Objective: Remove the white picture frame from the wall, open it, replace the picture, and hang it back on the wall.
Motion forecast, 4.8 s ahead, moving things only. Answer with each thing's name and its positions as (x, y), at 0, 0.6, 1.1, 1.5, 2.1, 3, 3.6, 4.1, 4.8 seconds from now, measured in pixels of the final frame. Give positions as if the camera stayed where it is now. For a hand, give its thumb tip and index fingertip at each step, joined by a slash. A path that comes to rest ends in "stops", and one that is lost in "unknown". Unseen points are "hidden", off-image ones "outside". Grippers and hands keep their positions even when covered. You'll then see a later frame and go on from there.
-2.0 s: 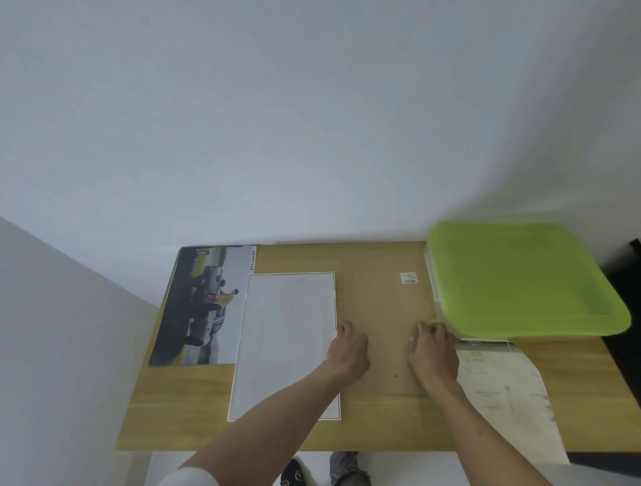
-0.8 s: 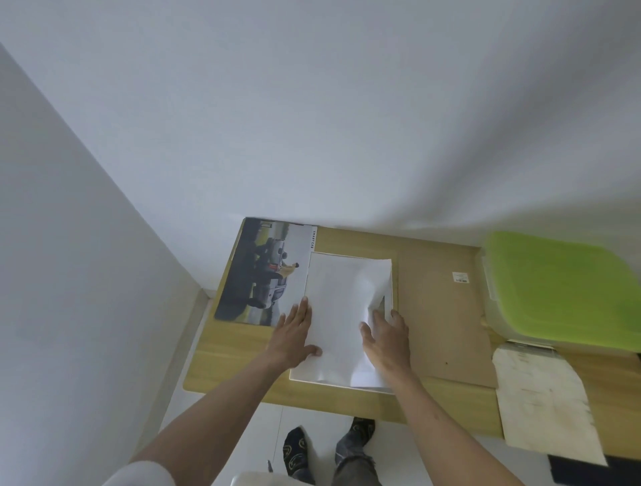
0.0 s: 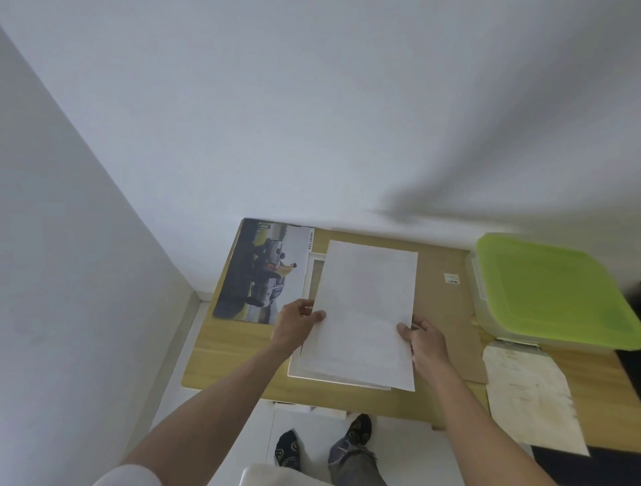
white paper sheet: (363, 314) (398, 372) (506, 402) (532, 398) (527, 391) (538, 371) stops
large print of man and truck: (264, 271) (264, 271) (264, 271) (264, 271) (264, 271) (264, 271) (264, 271) (265, 271) (252, 259)
left hand: (322, 312)/(313, 305) (367, 346)/(373, 334) (465, 373)/(462, 365) (498, 357)/(485, 337) (533, 413)/(513, 380) (454, 356)/(433, 333) (297, 300)/(283, 287) (240, 298)/(218, 292) (215, 290)/(211, 284)
right hand: (397, 330)/(400, 319) (478, 333)/(475, 318) (591, 400)/(584, 395) (628, 409)/(622, 406) (598, 403)/(596, 381) (509, 362)/(507, 343) (339, 308)/(339, 289) (275, 323)/(270, 302) (266, 288)/(264, 275)

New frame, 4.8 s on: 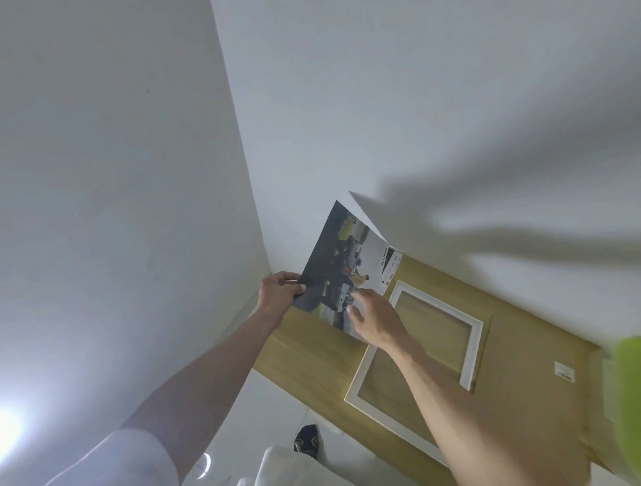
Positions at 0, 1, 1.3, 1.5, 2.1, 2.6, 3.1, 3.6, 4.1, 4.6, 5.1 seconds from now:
large brown backing board: (536, 409) (536, 409) (536, 409) (536, 409) (536, 409) (536, 409) (536, 409) (530, 409) (532, 413) (484, 376) (425, 356)
large print of man and truck: (343, 271) (447, 324) (429, 346) (417, 359) (414, 364) (415, 363) (412, 363) (406, 358) (406, 358) (406, 358) hidden
left hand: (303, 290)/(301, 282) (403, 323)/(402, 342) (395, 331)/(393, 325) (387, 339)/(383, 337) (381, 344)/(382, 336) (376, 339)/(384, 338) (386, 339)/(385, 328) (513, 422)/(493, 389) (493, 405)/(485, 393) (441, 378)/(451, 361) (367, 363)/(378, 331)
right hand: (351, 306)/(352, 292) (520, 348)/(514, 324) (488, 365)/(492, 354) (469, 378)/(477, 367) (458, 381)/(463, 367) (455, 380)/(463, 365) (470, 383)/(473, 368) (574, 464)/(586, 446) (584, 462)/(591, 446) (518, 426)/(534, 405) (449, 421)/(466, 390)

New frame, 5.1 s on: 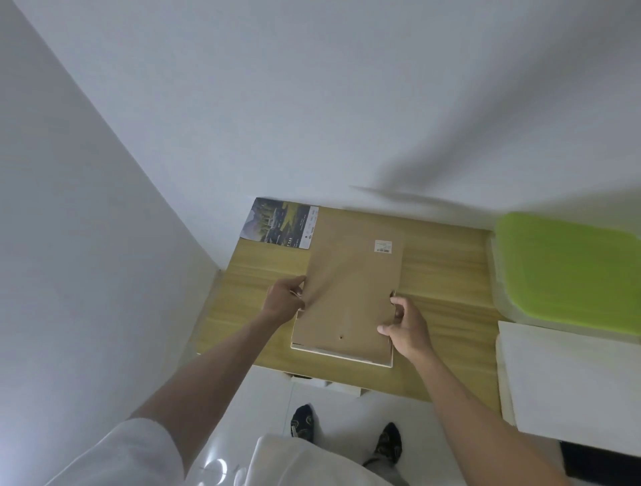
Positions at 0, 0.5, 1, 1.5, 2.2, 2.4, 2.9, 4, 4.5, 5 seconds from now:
large white picture frame: (348, 298) (348, 298) (348, 298) (348, 298) (348, 298) (348, 298) (360, 293) (485, 202) (552, 44) outside
large print of man and truck: hidden hidden hidden hidden hidden hidden hidden (501, 208) (587, 30) outside
left hand: (301, 310)/(306, 280) (301, 319)/(307, 296) (307, 316)/(314, 286) (307, 319)/(324, 257) (315, 316)/(311, 260) (325, 305)/(320, 281) (327, 269)/(321, 262) (577, 213)/(530, 164) outside outside
right hand: (380, 332)/(390, 302) (383, 339)/(390, 312) (379, 336)/(392, 273) (381, 336)/(381, 268) (380, 334)/(388, 284) (379, 318)/(380, 310) (396, 297)/(405, 290) (615, 115)/(632, 81) outside outside

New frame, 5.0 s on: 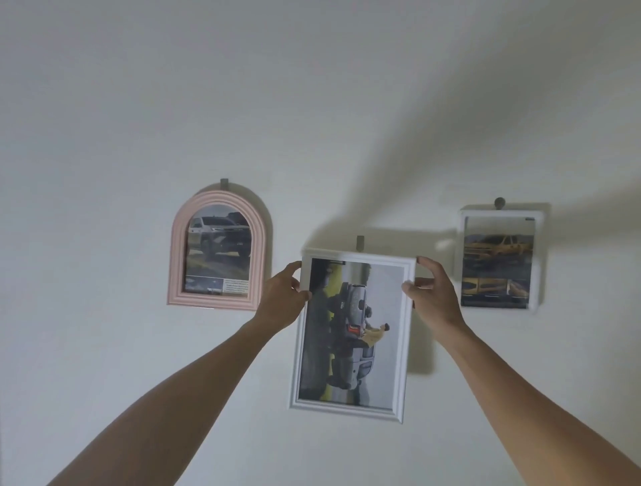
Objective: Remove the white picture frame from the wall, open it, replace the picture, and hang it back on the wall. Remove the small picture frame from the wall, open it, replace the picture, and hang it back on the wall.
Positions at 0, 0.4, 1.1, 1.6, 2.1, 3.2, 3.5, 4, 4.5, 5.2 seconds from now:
large white picture frame: (353, 334) (356, 321) (355, 315) (360, 314) stops
large print of man and truck: (353, 334) (356, 320) (355, 314) (362, 310) stops
small white picture frame: (498, 262) (498, 262) (498, 262) (498, 262) (498, 262) (467, 282) (396, 355) outside outside outside
yellow truck print with safety page on reverse: (498, 262) (498, 262) (498, 262) (498, 262) (498, 262) (465, 282) (394, 354) outside hidden hidden
left hand: (309, 291)/(305, 262) (315, 285)/(310, 247) (314, 283)/(308, 248) (342, 262)/(321, 234) (469, 262)/(445, 243) (426, 277)/(418, 268) (353, 347)/(352, 336) outside outside outside
right hand: (404, 282)/(415, 257) (402, 272)/(411, 250) (403, 280)/(409, 266) (431, 271)/(440, 253) (536, 261)/(551, 247) (507, 291)/(510, 276) (436, 366)/(441, 347) outside outside outside

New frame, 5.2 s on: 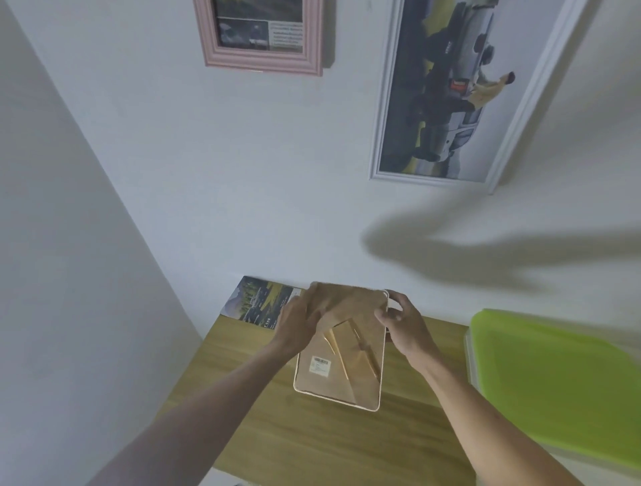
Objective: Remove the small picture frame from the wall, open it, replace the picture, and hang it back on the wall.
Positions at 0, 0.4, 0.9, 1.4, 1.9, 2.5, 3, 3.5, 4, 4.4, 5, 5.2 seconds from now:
small white picture frame: (344, 347) (337, 355) (318, 366) (305, 373) stops
small brown backing board with stand: (344, 347) (337, 356) (319, 368) (314, 373) (306, 375) (335, 369) (408, 380) (419, 378) stops
left hand: (320, 310)/(313, 281) (311, 327)/(310, 301) (293, 337)/(294, 320) (294, 341)/(287, 338) (284, 347)/(285, 336) (313, 363)/(314, 331) (391, 400)/(388, 363) (395, 403)/(397, 378) (313, 362)/(309, 334) (276, 413)/(272, 352) (272, 410)/(273, 355) (270, 404)/(274, 356)
right hand: (376, 310)/(379, 297) (367, 328)/(371, 307) (351, 338)/(355, 330) (339, 368)/(344, 361) (335, 371)/(341, 365) (361, 371)/(375, 351) (416, 405)/(435, 380) (431, 397)/(448, 382) (349, 385)/(359, 366) (312, 392)/(337, 376) (304, 389)/(336, 378) (300, 387)/(323, 381)

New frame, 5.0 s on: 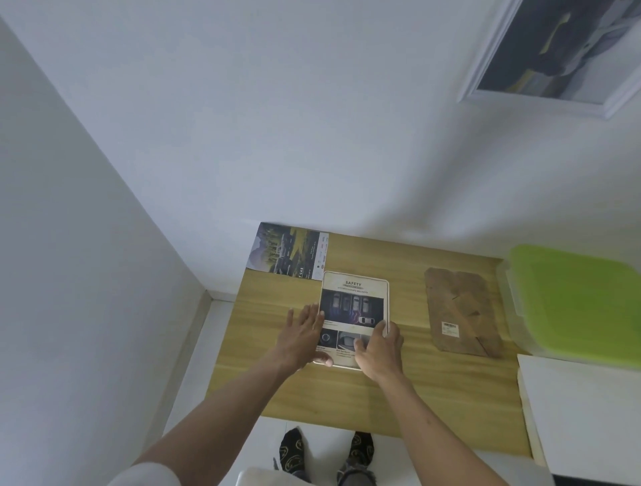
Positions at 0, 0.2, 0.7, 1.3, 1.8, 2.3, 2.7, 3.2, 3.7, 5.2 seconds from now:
yellow truck print with safety page on reverse: (353, 321) (351, 321) (353, 317) (356, 320) (437, 355) (560, 421) (568, 417) (571, 420) (571, 420) hidden
left hand: (331, 360)/(319, 306) (329, 355)/(320, 307) (339, 349)/(333, 313) (335, 339)/(329, 312) (405, 356)/(404, 348) (523, 422)/(520, 415) (532, 416)/(523, 397) (534, 410)/(515, 387) (442, 350)/(416, 329) (269, 289)/(264, 283)
right hand: (359, 336)/(386, 321) (356, 335)/(372, 325) (357, 342)/(374, 320) (384, 326)/(391, 319) (463, 368)/(471, 353) (589, 435)/(590, 418) (592, 426)/(599, 412) (590, 412)/(593, 395) (488, 358)/(484, 341) (300, 275)/(297, 263)

